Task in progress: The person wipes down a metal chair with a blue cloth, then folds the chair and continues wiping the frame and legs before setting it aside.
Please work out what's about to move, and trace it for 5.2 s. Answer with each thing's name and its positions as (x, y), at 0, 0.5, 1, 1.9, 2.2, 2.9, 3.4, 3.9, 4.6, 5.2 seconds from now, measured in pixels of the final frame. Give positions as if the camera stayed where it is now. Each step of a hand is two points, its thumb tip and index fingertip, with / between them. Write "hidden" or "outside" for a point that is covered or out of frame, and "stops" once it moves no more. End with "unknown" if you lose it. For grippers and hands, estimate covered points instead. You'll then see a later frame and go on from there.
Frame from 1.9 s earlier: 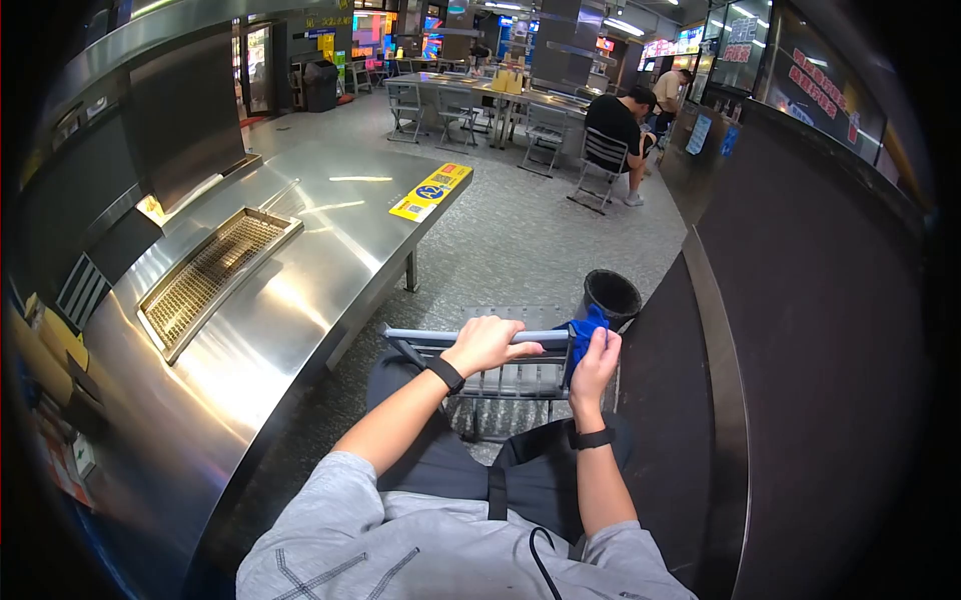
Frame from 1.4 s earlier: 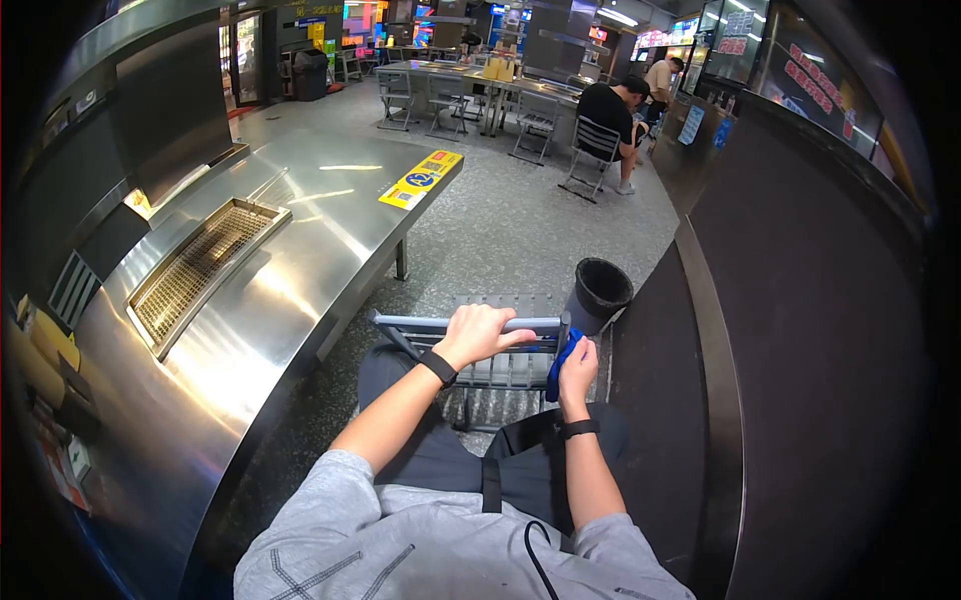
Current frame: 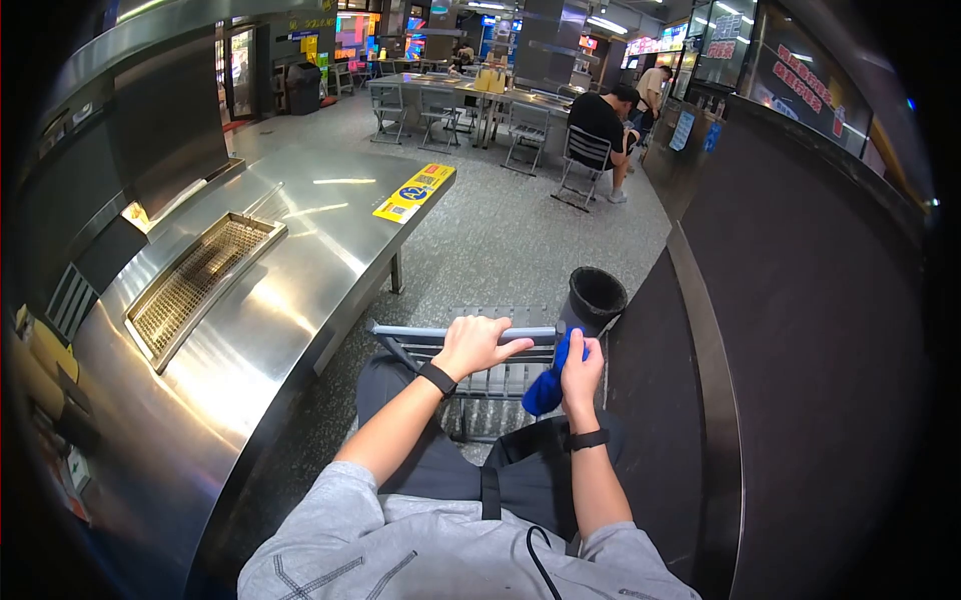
gray metal folding chair: (486, 381) (483, 376) (481, 375) (479, 374) (479, 379) (476, 379) (469, 366) (476, 342) (467, 322) (469, 331)
blue cloth: (548, 381) (554, 379) (552, 375) (531, 362) (532, 362) (533, 373) (525, 346) (534, 375) (510, 351) (513, 373)
left hand: (531, 344)/(496, 339) (527, 341)/(494, 334) (525, 338)/(494, 332) (525, 338)/(493, 331) (530, 341)/(498, 334) (525, 341)/(494, 334) (514, 327)/(482, 322) (516, 305)/(485, 303) (495, 290)/(465, 289) (493, 295)/(461, 294)
right hand: (578, 331)/(570, 345) (570, 334)/(569, 344) (568, 344)/(569, 346) (544, 337)/(570, 320) (549, 356)/(572, 344) (544, 360)/(566, 354) (536, 330)/(562, 320) (540, 366)/(560, 363) (524, 337)/(545, 323) (532, 372)/(551, 363)

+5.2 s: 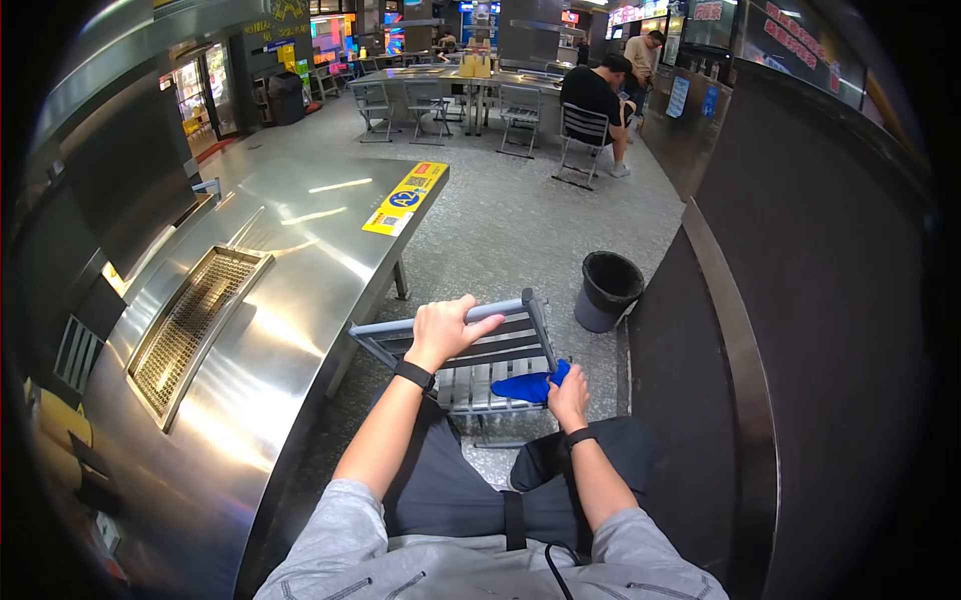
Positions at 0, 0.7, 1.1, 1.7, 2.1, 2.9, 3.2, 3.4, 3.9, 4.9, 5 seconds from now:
gray metal folding chair: (478, 360) (478, 363) (478, 362) (496, 357) (495, 342) (500, 324) (510, 322) (512, 323) (509, 325) (504, 331) (496, 336)
blue cloth: (532, 385) (536, 388) (537, 383) (540, 392) (540, 394) (545, 394) (543, 395) (543, 394) (544, 394) (579, 384) (570, 393)
left hand: (501, 318)/(465, 319) (498, 324)/(463, 325) (497, 323)/(462, 323) (504, 319)/(473, 317) (510, 284)/(495, 254) (505, 336)/(487, 288) (491, 432)/(488, 386) (484, 424)/(486, 387) (483, 410)/(478, 399) (512, 426)/(504, 413) (505, 433)/(497, 422)
right hand: (551, 383)/(571, 371) (545, 377)/(567, 361) (541, 362)/(562, 348) (553, 378)/(567, 368) (554, 373)/(569, 358) (559, 381)/(577, 364) (556, 385)/(568, 370) (556, 385)/(569, 370) (560, 379)/(568, 371) (589, 368)/(602, 363) (580, 374)/(594, 369)

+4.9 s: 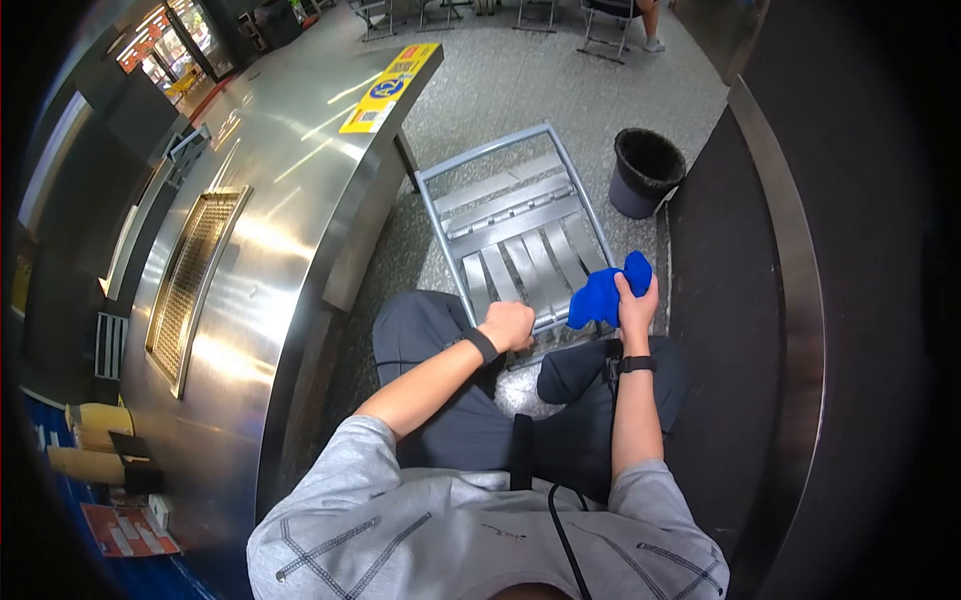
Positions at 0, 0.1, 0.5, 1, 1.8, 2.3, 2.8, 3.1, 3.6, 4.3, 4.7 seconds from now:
gray metal folding chair: (514, 228) (505, 233) (497, 247) (500, 243) (523, 235) (531, 238) (528, 238) (524, 246) (556, 284) (585, 278) (587, 271)
blue cloth: (605, 292) (595, 302) (580, 309) (583, 306) (613, 300) (628, 276) (630, 271) (616, 257) (612, 265) (628, 259) (664, 284)
left hand: (526, 341)/(518, 326) (519, 349)/(511, 335) (506, 293)/(497, 295) (446, 251)/(439, 253) (462, 228)/(459, 241) (486, 260)/(486, 273) (496, 289)/(490, 295) (519, 297)/(512, 300) (555, 302)/(548, 294) (563, 337)/(546, 296) (546, 318)/(533, 281)
right hand: (617, 274)/(634, 267) (607, 280)/(625, 274) (591, 290)/(614, 275) (596, 288)/(614, 274) (630, 278)/(641, 272) (643, 268)/(649, 261) (645, 269)/(643, 260) (624, 264)/(622, 253) (618, 269)/(612, 262) (639, 257)/(646, 249) (708, 277)/(701, 269)

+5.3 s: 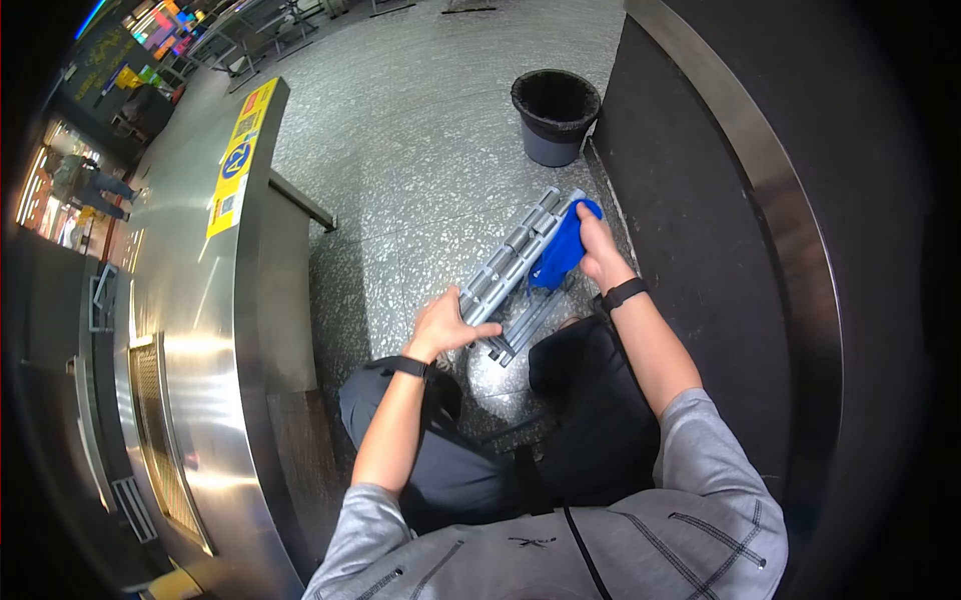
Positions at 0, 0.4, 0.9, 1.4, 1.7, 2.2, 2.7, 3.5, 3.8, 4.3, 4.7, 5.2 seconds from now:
gray metal folding chair: (514, 267) (499, 247) (470, 250) (486, 252) (507, 258) (491, 244) (489, 240) (498, 241) (503, 244) (536, 213) (541, 239) (539, 275)
blue cloth: (563, 246) (528, 254) (502, 254) (524, 263) (555, 237) (506, 313) (506, 316) (517, 339) (540, 242) (509, 286) (528, 298) (428, 313)
left hand: (493, 332)/(459, 300) (477, 315)/(461, 277) (458, 328)/(441, 292) (466, 332)/(452, 296) (484, 342)/(471, 304) (483, 318)/(463, 286) (460, 271)/(470, 281) (480, 274)/(478, 281) (491, 277)/(488, 284) (500, 282)/(506, 267) (510, 299)/(520, 292) (420, 279)/(443, 273)
right hand: (581, 202)/(566, 210) (528, 217)/(517, 230) (503, 214)/(493, 219) (523, 221)/(513, 230) (557, 196)/(548, 209) (486, 277)/(485, 291) (486, 294)/(491, 310) (490, 324)/(511, 323) (534, 211)/(521, 224) (517, 245)/(532, 216) (531, 242)/(594, 192) (530, 236)/(574, 189)

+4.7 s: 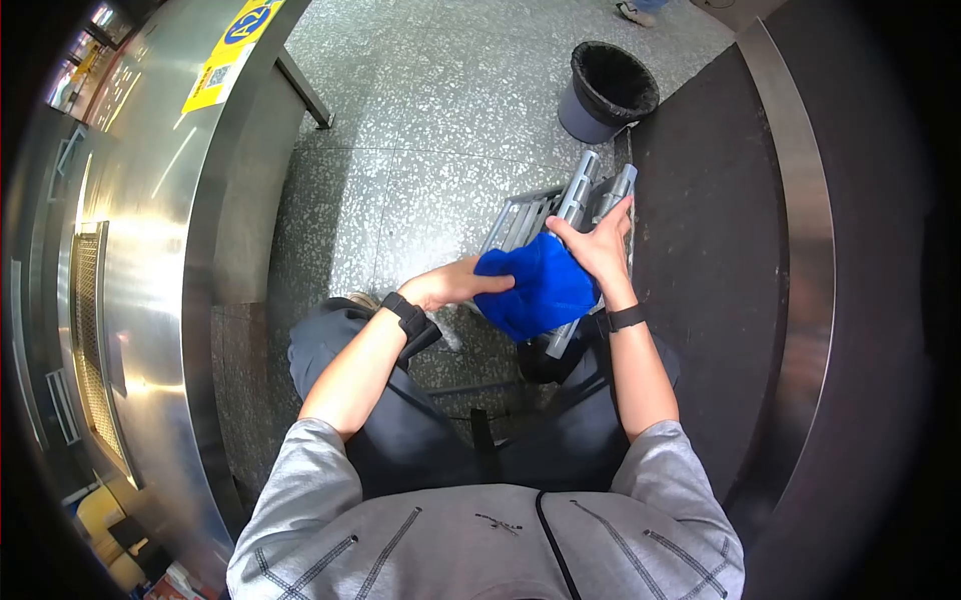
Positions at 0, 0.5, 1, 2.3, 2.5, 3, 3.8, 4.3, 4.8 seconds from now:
gray metal folding chair: (568, 225) (550, 261) (488, 247) (459, 256) (459, 258) (469, 234) (472, 221) (480, 225) (479, 225)
blue cloth: (535, 286) (422, 272) (431, 214) (420, 221) (423, 241) (443, 246) (445, 269) (469, 274) (473, 312)
left hand: (517, 283)/(525, 274) (424, 230)/(453, 230) (421, 197)/(437, 187) (421, 187)/(425, 195) (437, 207)/(443, 212) (461, 228)/(461, 237) (479, 256)/(476, 264) (493, 262)/(483, 267) (500, 297)/(482, 293)
right hand: (555, 224)/(638, 199) (557, 218)/(617, 185) (487, 255)/(528, 174) (452, 278)/(480, 187) (453, 273)/(481, 183) (477, 218)/(492, 186) (489, 212)/(505, 185) (499, 206)/(509, 185) (495, 205)/(512, 183)

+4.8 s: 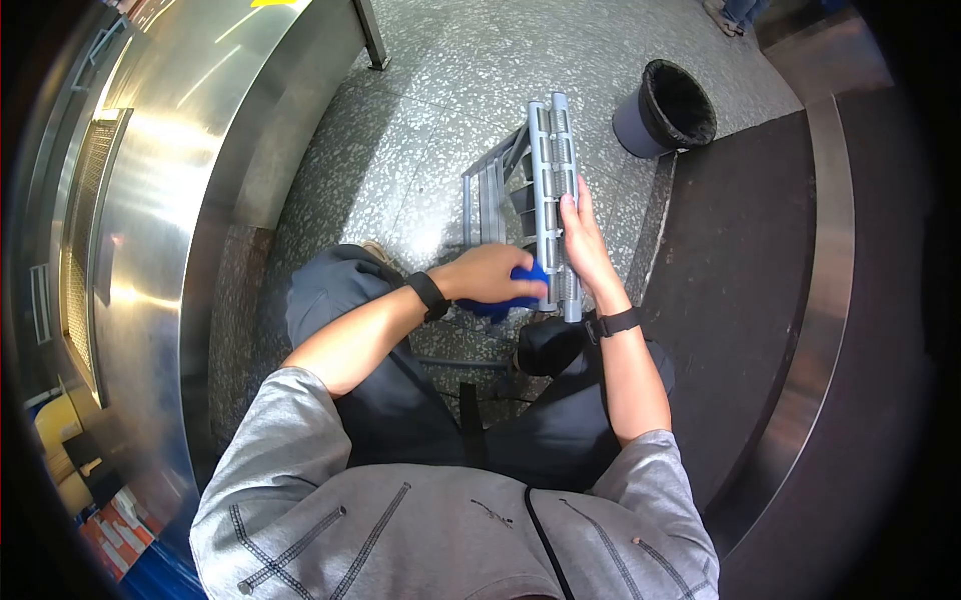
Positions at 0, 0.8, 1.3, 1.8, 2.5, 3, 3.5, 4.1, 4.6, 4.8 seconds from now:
gray metal folding chair: (541, 207) (516, 212) (514, 197) (535, 216) (529, 216) (515, 206) (504, 181) (519, 207) (511, 212) (508, 214)
blue cloth: (510, 292) (485, 217) (485, 222) (518, 285) (481, 285) (468, 299) (427, 259) (427, 257) (417, 250) (420, 245)
left hand: (544, 284)/(522, 275) (532, 205)/(532, 186) (528, 253)/(528, 210) (543, 312)/(533, 287) (511, 211)/(533, 242) (528, 276)/(527, 272) (497, 294)/(485, 264) (493, 276)/(477, 261) (488, 268)/(476, 250) (491, 263)/(479, 244)
right hand: (564, 193)/(579, 175) (502, 248)/(543, 195) (491, 273)/(527, 225) (581, 217)/(580, 202) (565, 205)/(536, 244) (522, 255)/(515, 258) (529, 276)/(544, 270) (554, 269)/(561, 230) (545, 265)/(536, 218) (553, 271)/(537, 223)

